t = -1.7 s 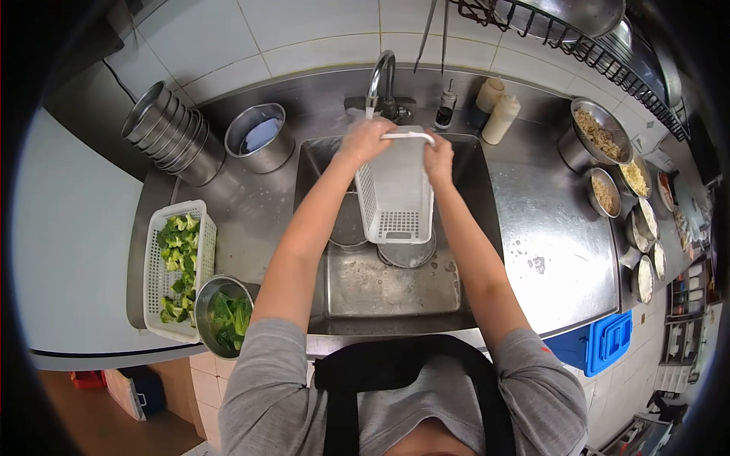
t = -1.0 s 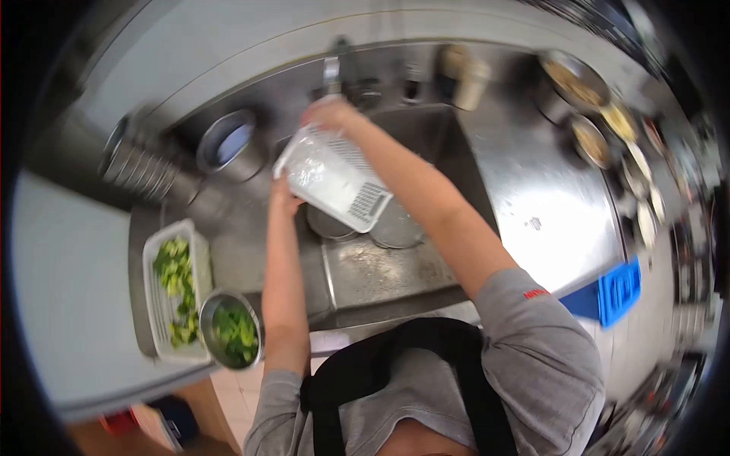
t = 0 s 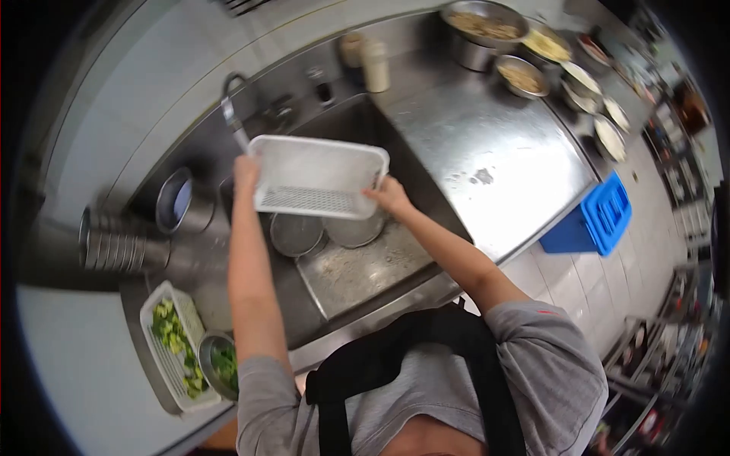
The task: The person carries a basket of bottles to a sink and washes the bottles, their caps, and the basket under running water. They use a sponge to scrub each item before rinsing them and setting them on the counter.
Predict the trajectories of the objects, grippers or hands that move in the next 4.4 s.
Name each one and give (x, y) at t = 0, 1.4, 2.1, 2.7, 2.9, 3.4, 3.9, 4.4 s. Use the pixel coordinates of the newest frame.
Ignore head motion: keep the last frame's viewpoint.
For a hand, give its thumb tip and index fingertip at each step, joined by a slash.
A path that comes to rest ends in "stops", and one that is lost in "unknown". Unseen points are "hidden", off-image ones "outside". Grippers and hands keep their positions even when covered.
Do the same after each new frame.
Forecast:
white perforated plastic basket: (317, 177) (223, 227) (323, 147) (522, 120) (544, 148) (550, 146) stops
small glass bottle of dark liquid: (321, 85) (321, 85) (321, 85) (321, 85) (321, 85) (320, 87) (289, 152) (281, 179)
left hand: (261, 151)/(252, 162) (161, 276)/(148, 259) (286, 184)/(282, 146) (443, 153)/(411, 98) (353, 150)/(337, 143) (282, 169)/(287, 167) (297, 174)/(282, 162) (261, 173)/(264, 152)
right hand: (365, 189)/(377, 181) (307, 180)/(307, 181) (397, 150)/(386, 113) (563, 119)/(566, 108) (576, 151)/(576, 139) (314, 85)/(325, 56) (276, 151)/(269, 117) (263, 179)/(245, 154)

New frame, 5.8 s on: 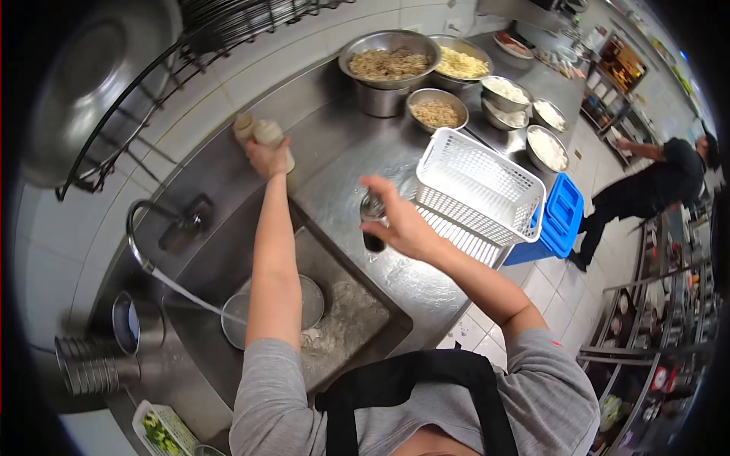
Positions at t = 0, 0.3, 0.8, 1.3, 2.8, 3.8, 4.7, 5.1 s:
small glass bottle of dark liquid: (373, 221) (452, 144) hidden hidden (452, 185) hidden hidden hidden
squeeze bottle of white sauce: (275, 147) (275, 181) (229, 324) (204, 290) (230, 326) (247, 414) (249, 424) (248, 421)
translucent white nozzle cap: (266, 131) (251, 175) (202, 342) (187, 312) (230, 317) (241, 317) (237, 320) (249, 316)
left hand: (289, 135)/(258, 136) (279, 180)/(251, 173) (221, 331)/(210, 326) (204, 292)/(194, 287) (246, 350)/(229, 316) (257, 424)/(238, 405) (259, 431)/(239, 415) (259, 427)/(239, 414)
right hand: (364, 227)/(367, 180) (445, 134)/(463, 111) (325, 177)/(322, 150) (181, 296)/(177, 295) (230, 329)/(209, 297) (239, 306)/(237, 314) (233, 310)/(233, 317) (238, 310)/(242, 313)

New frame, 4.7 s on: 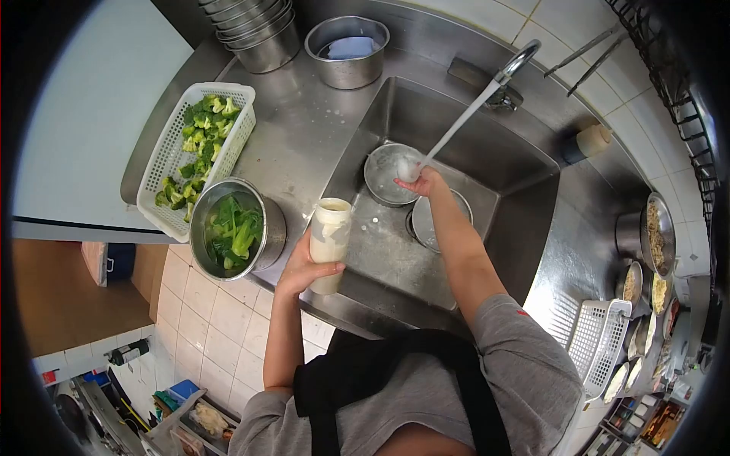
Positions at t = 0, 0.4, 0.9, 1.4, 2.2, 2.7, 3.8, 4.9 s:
squeeze bottle of white sauce: (328, 244) (333, 242) (287, 138) stops
translucent white nozzle cap: (409, 170) (416, 180) (418, 170) (410, 173) (421, 169) (447, 181) (442, 171) (415, 172)
blue sponge: (350, 48) (350, 48) (350, 48) (350, 48) (429, 127) (453, 189) (450, 177) (334, 33)
left hand: (343, 267)/(335, 228) (348, 266)/(338, 228) (314, 143)/(271, 138) (397, 155)/(413, 156) (416, 149)/(431, 155) (460, 161)/(466, 170) (449, 153)/(457, 151) (407, 153)/(416, 164)
right hand: (417, 161)/(406, 162) (416, 165)/(411, 169) (422, 153)/(415, 158) (386, 92)/(394, 94) (431, 119)/(426, 115) (465, 191)/(469, 170) (449, 167)/(450, 164) (366, 18)/(375, 14)

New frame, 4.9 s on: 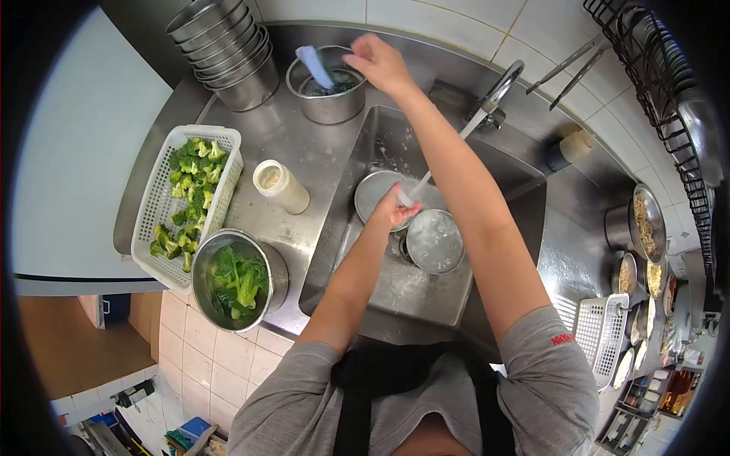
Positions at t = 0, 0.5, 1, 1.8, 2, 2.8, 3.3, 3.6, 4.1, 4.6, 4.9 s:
squeeze bottle of white sauce: (282, 187) (282, 187) (282, 187) (282, 187) (279, 182) (309, 212) (315, 217) (325, 222) (432, 266) (527, 346) (549, 348)
translucent white nozzle cap: (406, 199) (414, 194) (420, 188) (423, 171) (424, 169) (428, 173) (426, 169) (437, 183) (474, 255) (572, 327) (574, 299)
blue sponge: (315, 67) (333, 82) stops
left hand: (396, 182)/(406, 191) (407, 183)/(419, 182) (420, 169)/(431, 177) (302, 208)/(244, 211) (306, 191)/(255, 190) (332, 226)/(295, 205) (339, 232)/(300, 208) (349, 237)/(311, 208) (439, 282)/(429, 244) (520, 356)/(526, 324) (534, 346)/(542, 314)
right hand: (350, 54)/(358, 48) (425, 180)/(424, 173) (433, 174)/(425, 170) (434, 156)/(420, 161) (437, 152)/(422, 156) (420, 180)/(444, 157) (416, 175)/(442, 154) (430, 178)/(454, 161) (504, 254)/(484, 235) (574, 362)/(592, 298) (571, 313)/(593, 280)

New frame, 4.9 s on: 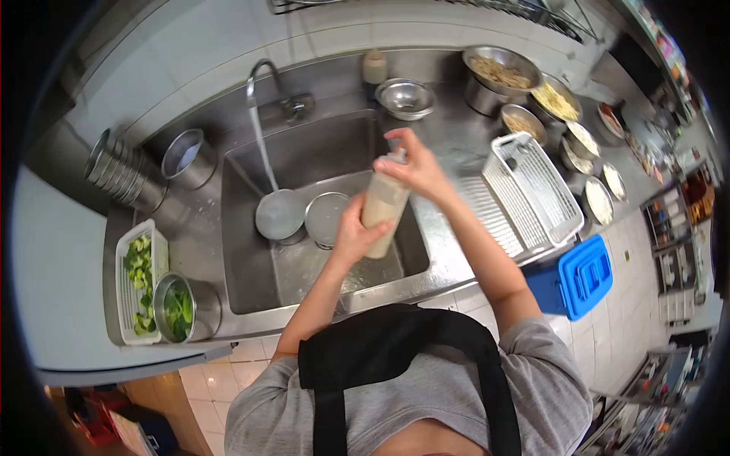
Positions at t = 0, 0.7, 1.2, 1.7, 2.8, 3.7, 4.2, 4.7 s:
squeeze bottle of white sauce: (383, 209) (457, 186) (538, 130) (510, 119) (505, 152) stops
translucent white nozzle cap: (394, 160) (491, 174) (560, 122) hidden (512, 144) stops
squeeze bottle of brown sauce: (374, 73) (374, 73) (374, 73) (374, 73) (269, 150) (280, 139) (294, 172) (267, 153)
brown-stained nozzle cap: (375, 56) (375, 56) (375, 56) (375, 56) (277, 136) (286, 115) (300, 151) (277, 138)
left hand: (390, 222)/(379, 193) (452, 204)/(444, 166) (530, 157)/(523, 114) (315, 150)/(316, 149) (261, 170)/(248, 145) (272, 153)/(257, 133) (285, 197)/(274, 162) (264, 169)/(252, 146)
right hand: (380, 167)/(393, 132) (483, 185)/(480, 161) (552, 125)/(558, 114) (494, 126)/(502, 98) (257, 147)/(268, 130) (257, 119)/(264, 111) (270, 160)/(269, 139) (256, 136)/(268, 133)

